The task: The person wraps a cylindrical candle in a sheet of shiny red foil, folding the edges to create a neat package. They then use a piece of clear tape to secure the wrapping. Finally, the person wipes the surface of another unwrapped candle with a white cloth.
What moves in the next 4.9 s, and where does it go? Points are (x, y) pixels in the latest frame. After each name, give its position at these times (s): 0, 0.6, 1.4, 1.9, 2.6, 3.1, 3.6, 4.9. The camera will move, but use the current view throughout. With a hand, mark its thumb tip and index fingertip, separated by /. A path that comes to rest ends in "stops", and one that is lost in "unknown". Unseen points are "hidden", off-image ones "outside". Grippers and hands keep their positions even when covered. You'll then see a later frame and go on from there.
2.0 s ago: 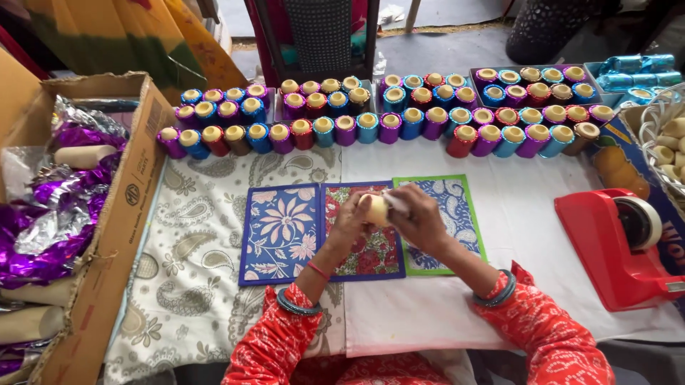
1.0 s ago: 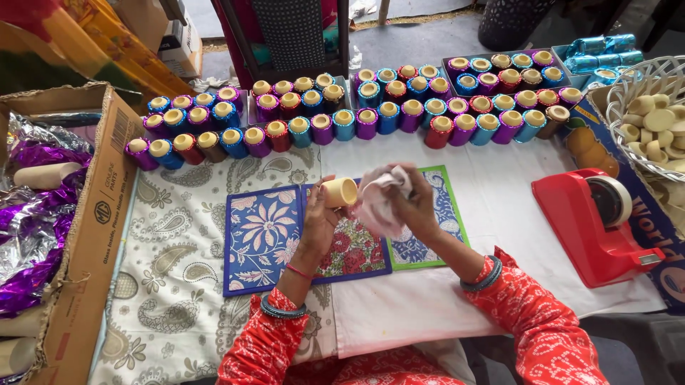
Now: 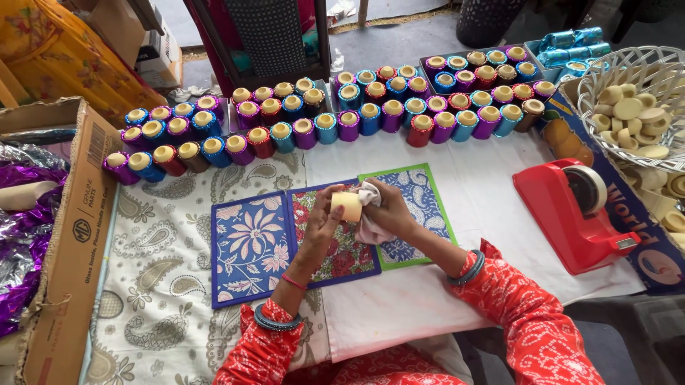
cream cylindrical candle: (346, 206) (350, 208) (344, 214) (332, 212) (328, 211) (329, 215) (320, 202) (337, 202)
white cloth: (371, 212) (374, 216) (356, 212) (351, 230) (346, 229) (344, 229) (351, 215) (350, 223)
left hand: (338, 202)/(345, 191) (351, 219)/(347, 190) (332, 202)/(336, 185) (315, 195)/(336, 193) (310, 193)/(334, 201) (316, 199)/(338, 209) (294, 195)/(318, 194) (329, 201)/(336, 184)
right hand: (359, 209)/(356, 192) (363, 207)/(360, 191) (357, 213)/(350, 191) (350, 222)/(345, 195) (349, 238)/(341, 211) (351, 232)/(336, 205) (357, 214)/(353, 185) (345, 230)/(346, 189)

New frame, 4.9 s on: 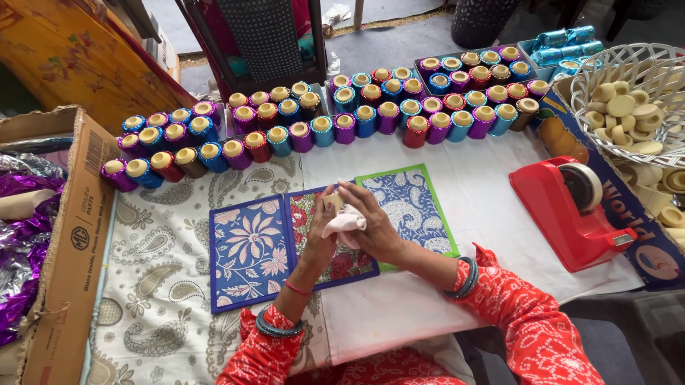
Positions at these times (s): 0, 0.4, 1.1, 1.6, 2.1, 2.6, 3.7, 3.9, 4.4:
cream cylindrical candle: (333, 203) (338, 209) (336, 207) (339, 213) (323, 212) (329, 206) (330, 213) (325, 217) (335, 227)
white cloth: (346, 224) (362, 216) (360, 237) (364, 216) (341, 232) (353, 236) (348, 243) (347, 243) (351, 236)
left hand: (324, 202)/(332, 185) (340, 208)/(340, 191) (318, 200)/(333, 195) (324, 201)/(339, 200) (307, 201)/(322, 198) (334, 211)/(322, 191) (322, 200)/(328, 194) (310, 196)/(328, 205) (322, 202)/(335, 220)
right hand: (341, 230)/(341, 190) (353, 205)/(356, 186) (354, 209)/(348, 198) (365, 195)/(370, 185) (339, 234)/(334, 206) (353, 218)/(346, 206) (341, 230)/(343, 214) (345, 236)/(340, 220) (349, 233)/(336, 213)

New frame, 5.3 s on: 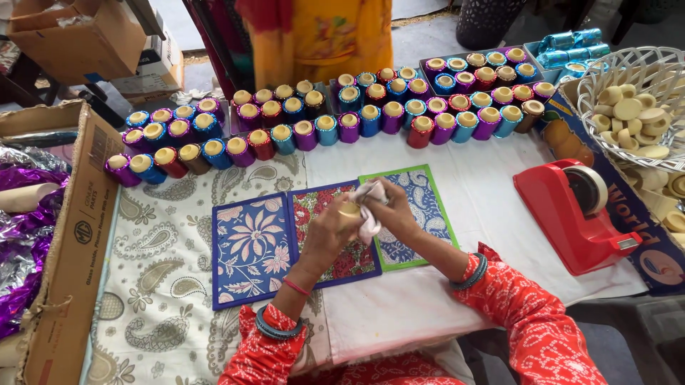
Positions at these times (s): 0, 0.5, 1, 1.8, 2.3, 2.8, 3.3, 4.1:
cream cylindrical candle: (349, 211) (338, 217) (340, 207) (338, 207) (337, 222) (344, 213) (352, 219) (343, 205)
white cloth: (369, 207) (354, 229) (355, 231) (355, 233) (351, 228) (367, 212) (370, 206) (365, 205)
left hand: (364, 227)/(350, 196) (323, 201)/(332, 184) (320, 202)/(336, 196) (330, 202)/(337, 199) (325, 202)/(340, 213) (340, 210)/(339, 201) (365, 232)/(352, 196) (346, 208)/(346, 192)
right hand: (361, 203)/(361, 193) (341, 234)/(341, 196) (347, 221)/(355, 207) (346, 224)/(353, 211) (355, 229)/(343, 206) (359, 214)/(352, 200) (363, 206)/(362, 199) (356, 205)/(361, 198)

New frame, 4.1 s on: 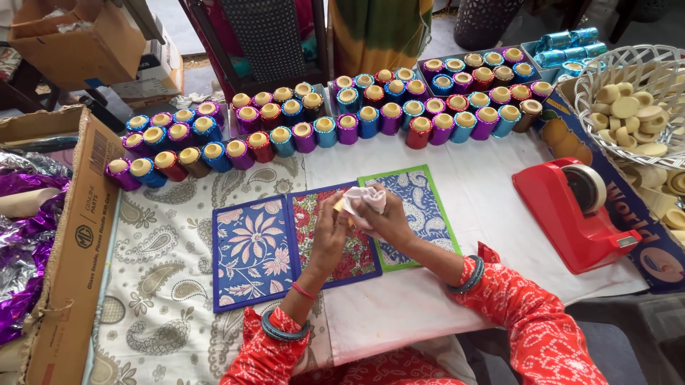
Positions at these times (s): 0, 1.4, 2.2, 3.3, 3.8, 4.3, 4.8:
cream cylindrical candle: (341, 204) (336, 211) (331, 214) (332, 202) (340, 201) stops
white cloth: (363, 204) (356, 217) (353, 220) (347, 217) (364, 212) stops
left hand: (344, 208)/(344, 192) (325, 201)/(335, 205) (319, 199)/(334, 212) (321, 200)/(335, 190) (344, 207)/(343, 189) (336, 204)/(340, 207) (340, 207)/(338, 193)
right hand: (355, 205)/(360, 198) (349, 226)/(350, 210) (350, 227)/(348, 203) (346, 221)/(350, 190) (357, 209)/(360, 199) (352, 216)/(359, 203) (351, 218)/(356, 204)

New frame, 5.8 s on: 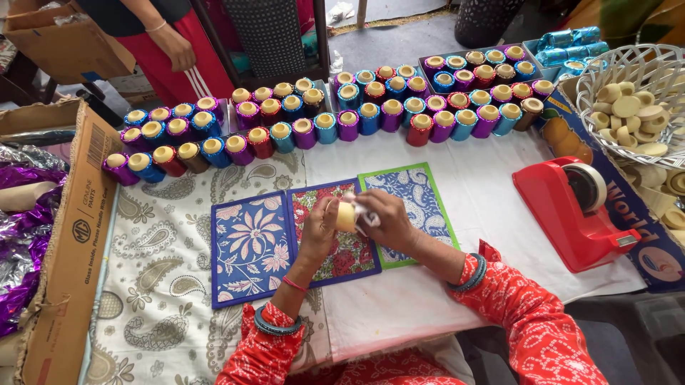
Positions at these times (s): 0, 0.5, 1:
left hand: (333, 200)/(345, 207) (365, 228)/(352, 191) (329, 200)/(334, 185)
right hand: (355, 219)/(355, 201) (362, 207)/(359, 201) (348, 221)/(345, 192)

